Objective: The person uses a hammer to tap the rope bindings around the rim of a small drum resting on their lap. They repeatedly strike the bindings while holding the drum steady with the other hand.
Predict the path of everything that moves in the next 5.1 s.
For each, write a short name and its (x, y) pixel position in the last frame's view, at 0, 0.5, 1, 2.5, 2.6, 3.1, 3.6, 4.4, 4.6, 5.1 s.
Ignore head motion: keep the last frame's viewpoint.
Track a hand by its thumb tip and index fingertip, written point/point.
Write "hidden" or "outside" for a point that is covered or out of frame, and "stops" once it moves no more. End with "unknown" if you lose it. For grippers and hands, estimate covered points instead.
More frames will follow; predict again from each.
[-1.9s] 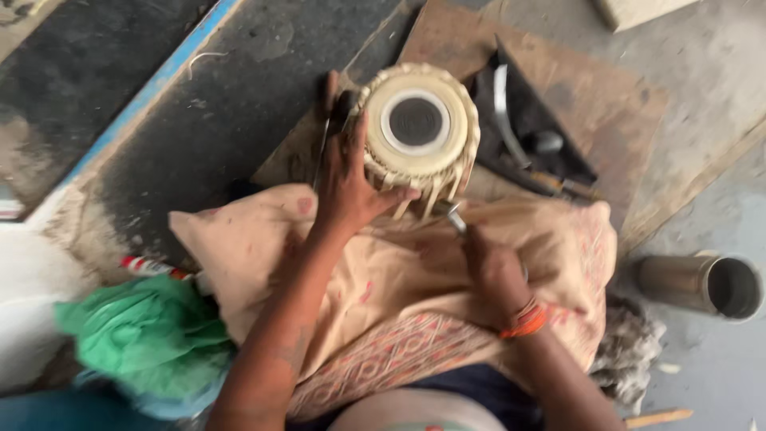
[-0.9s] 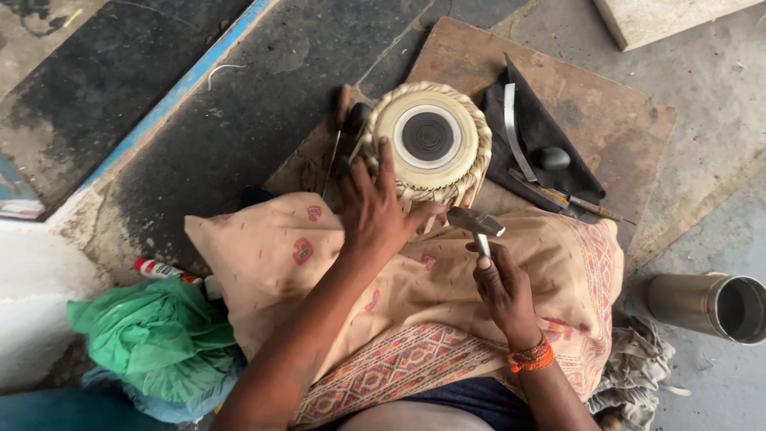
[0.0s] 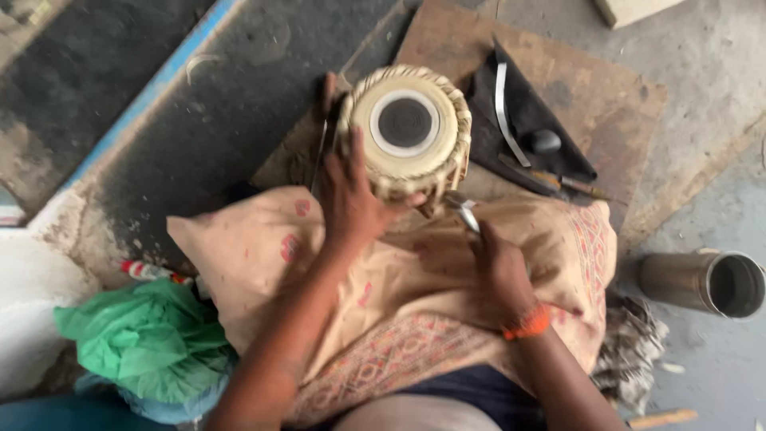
small tabla drum: (405, 134) (406, 128) (392, 100) (365, 79) (365, 78) (368, 78) (372, 87) (385, 104) (398, 106) (397, 99)
metal hammer with hooked handle: (473, 225) (511, 276) (501, 191) (453, 178) (453, 176) (457, 178) (473, 180) (471, 163) (487, 153) (491, 206)
left hand: (421, 199)/(352, 126) (410, 181)/(415, 133) (405, 188)/(402, 117) (370, 144)/(338, 73) (368, 155)/(336, 74) (380, 131)/(320, 64) (426, 141)/(412, 74) (390, 158)/(429, 101) (413, 165)/(432, 104) (408, 162)/(365, 92)
right hand: (473, 236)/(476, 225) (469, 267)/(462, 244) (493, 208)/(480, 184) (454, 189)/(440, 186) (451, 187)/(438, 183) (455, 191)/(441, 183) (480, 182)/(450, 170) (474, 148)/(465, 168) (506, 147)/(485, 167) (487, 208)/(476, 201)

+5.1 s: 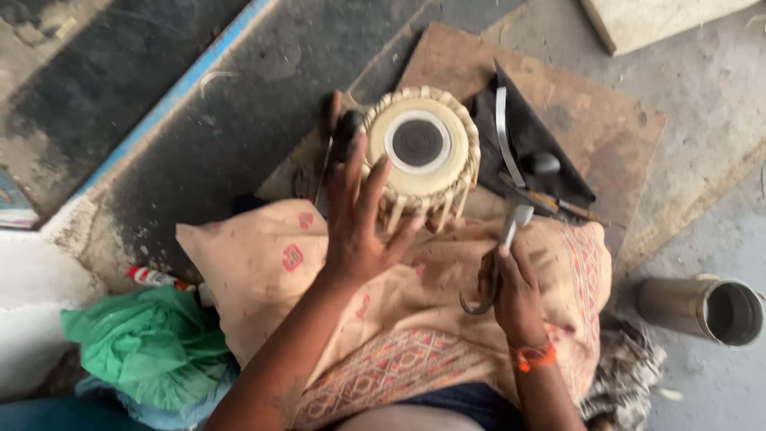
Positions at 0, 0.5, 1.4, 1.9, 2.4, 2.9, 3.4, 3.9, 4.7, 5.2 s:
small tabla drum: (416, 153) (420, 149) (415, 132) (420, 135) (422, 142) (423, 145) (429, 150) (430, 152) (433, 150) (443, 152)
metal hammer with hooked handle: (504, 249) (487, 262) (494, 245) (492, 248) (490, 253) (492, 252) (466, 261) (441, 255) (529, 276) (530, 263)
left hand: (424, 211)/(386, 148) (414, 211)/(368, 127) (457, 211)/(439, 141) (431, 205)/(399, 141) (425, 211)/(391, 125) (481, 198)/(475, 143) (421, 210)/(412, 163) (416, 208)/(393, 145) (487, 214)/(483, 147) (439, 214)/(396, 151)
right hand: (500, 251)/(488, 242) (483, 269)/(468, 260) (489, 251)/(476, 244) (484, 253)/(474, 245) (483, 259)/(471, 251) (488, 258)/(474, 250) (465, 271)/(455, 260) (439, 260)/(438, 254) (526, 281)/(503, 266) (532, 269)/(509, 256)

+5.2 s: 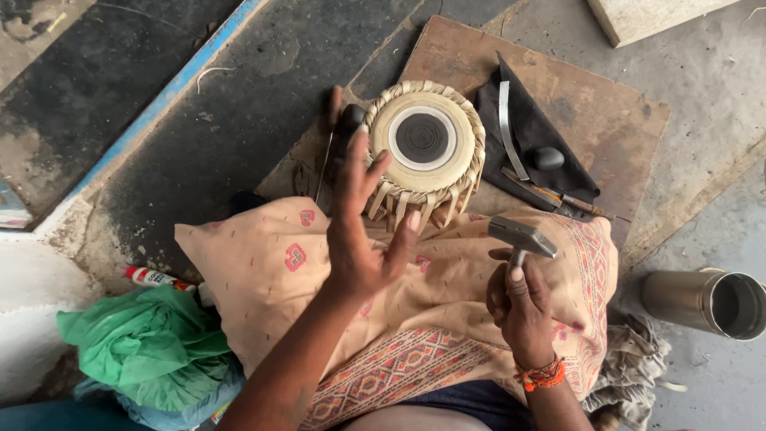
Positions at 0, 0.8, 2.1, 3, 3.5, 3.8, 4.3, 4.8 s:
metal hammer with hooked handle: (516, 261) (494, 250) (485, 257) (469, 260) (460, 266) (456, 263) (439, 260) (536, 286)
left hand: (419, 212)/(372, 148) (437, 226)/(389, 159) (425, 219)/(376, 149) (406, 231)/(411, 173) (408, 217)/(370, 143) (421, 215)/(395, 158) (411, 208)/(427, 164) (419, 226)/(424, 163)
right hand: (517, 268)/(495, 255) (494, 265)/(481, 243) (482, 267)/(470, 252) (467, 273)/(456, 257) (461, 279)/(452, 265) (458, 279)/(458, 259) (437, 272)/(437, 255) (521, 279)/(508, 265)

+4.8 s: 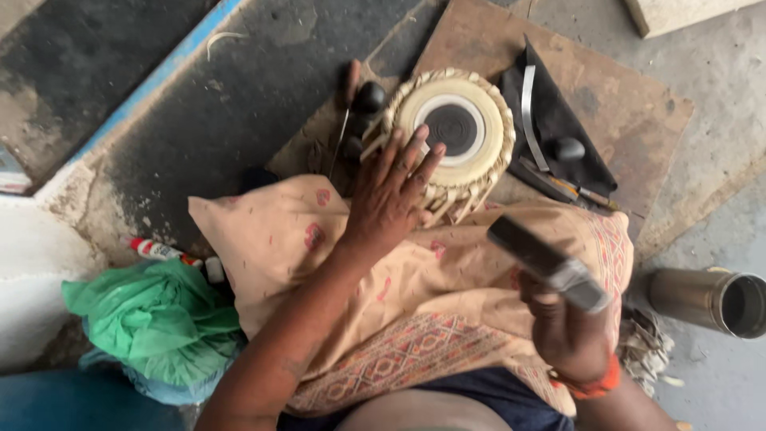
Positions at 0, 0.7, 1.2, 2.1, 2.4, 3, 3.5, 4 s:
metal hammer with hooked handle: (551, 278) (579, 263) (504, 248) (519, 252) (512, 253) (506, 254) (508, 256) (501, 259)
left hand: (430, 212)/(443, 147) (440, 201)/(459, 152) (465, 202)/(464, 147) (496, 216)/(482, 139) (438, 202)/(394, 131) (422, 204)/(391, 125) (415, 225)/(412, 137) (481, 212)/(488, 152)
right hand: (536, 270)/(523, 255) (547, 259)/(533, 243) (507, 256)/(487, 242) (514, 261)/(502, 243) (506, 266)/(495, 248) (499, 268)/(488, 246) (498, 272)/(489, 251) (492, 275)/(485, 252)

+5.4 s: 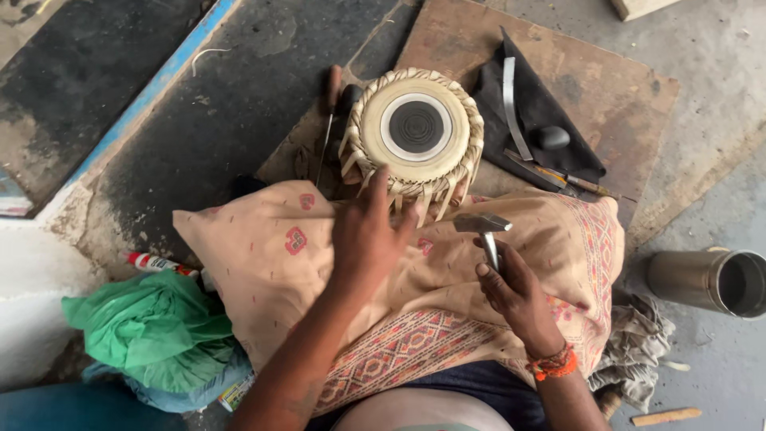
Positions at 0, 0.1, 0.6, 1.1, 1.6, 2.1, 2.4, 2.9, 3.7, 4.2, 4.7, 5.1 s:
small tabla drum: (414, 138) (417, 141) (413, 140) (416, 146) (385, 128) stops
metal hammer with hooked handle: (491, 249) (492, 247) (488, 249) (481, 250) (471, 245) (470, 240) (472, 240) (451, 221) (476, 189) (472, 217) (469, 220) (546, 228)
left hand: (420, 209)/(378, 158) (405, 208)/(391, 148) (444, 220)/(449, 152) (403, 216)/(365, 128) (388, 196)/(364, 164) (431, 192)/(384, 128) (438, 182)/(402, 118) (425, 190)/(410, 135) (423, 198)/(422, 137) (417, 215)/(405, 152) (427, 201)/(378, 138) (427, 209)/(427, 138)
right hand: (480, 267)/(476, 242) (480, 266)/(476, 243) (478, 268)/(473, 245) (469, 270)/(466, 244) (460, 262)/(461, 239) (461, 257)/(460, 235) (459, 253)/(459, 233) (446, 227)/(448, 210) (473, 212)/(477, 189) (468, 231)/(459, 216) (464, 231)/(456, 216) (535, 248)/(520, 232)

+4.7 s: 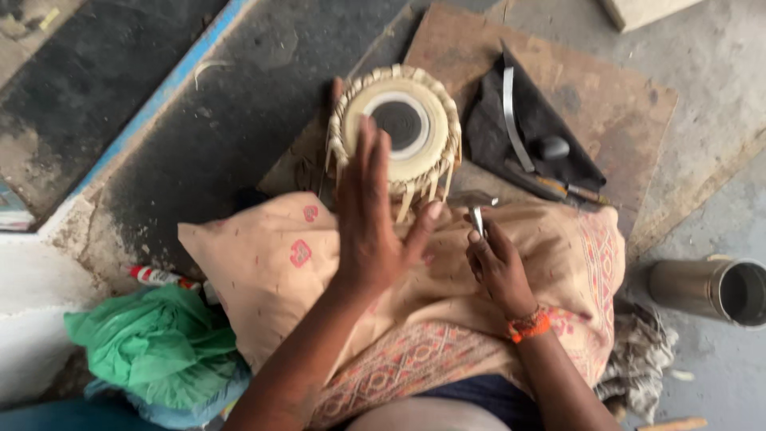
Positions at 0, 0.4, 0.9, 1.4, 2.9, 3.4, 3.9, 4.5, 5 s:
small tabla drum: (395, 135) (393, 135) (395, 134) (395, 138) (399, 152) stops
metal hammer with hooked handle: (478, 223) (557, 229) (487, 210) (503, 188) (483, 239) (497, 246) (491, 263) (484, 250) (461, 230)
left hand: (440, 202)/(393, 140) (436, 212)/(437, 141) (437, 196)/(418, 132) (427, 210)/(437, 141) (439, 213)/(390, 145) (452, 232)/(427, 149) (404, 231)/(393, 164) (453, 200)/(437, 148) (420, 202)/(441, 154)
right hand: (473, 234)/(464, 218) (547, 249)/(532, 233) (491, 226)/(489, 202) (501, 199)/(498, 177) (482, 251)/(468, 235) (500, 259)/(481, 251) (508, 259)/(477, 254) (494, 232)/(467, 242) (467, 211)/(462, 230)

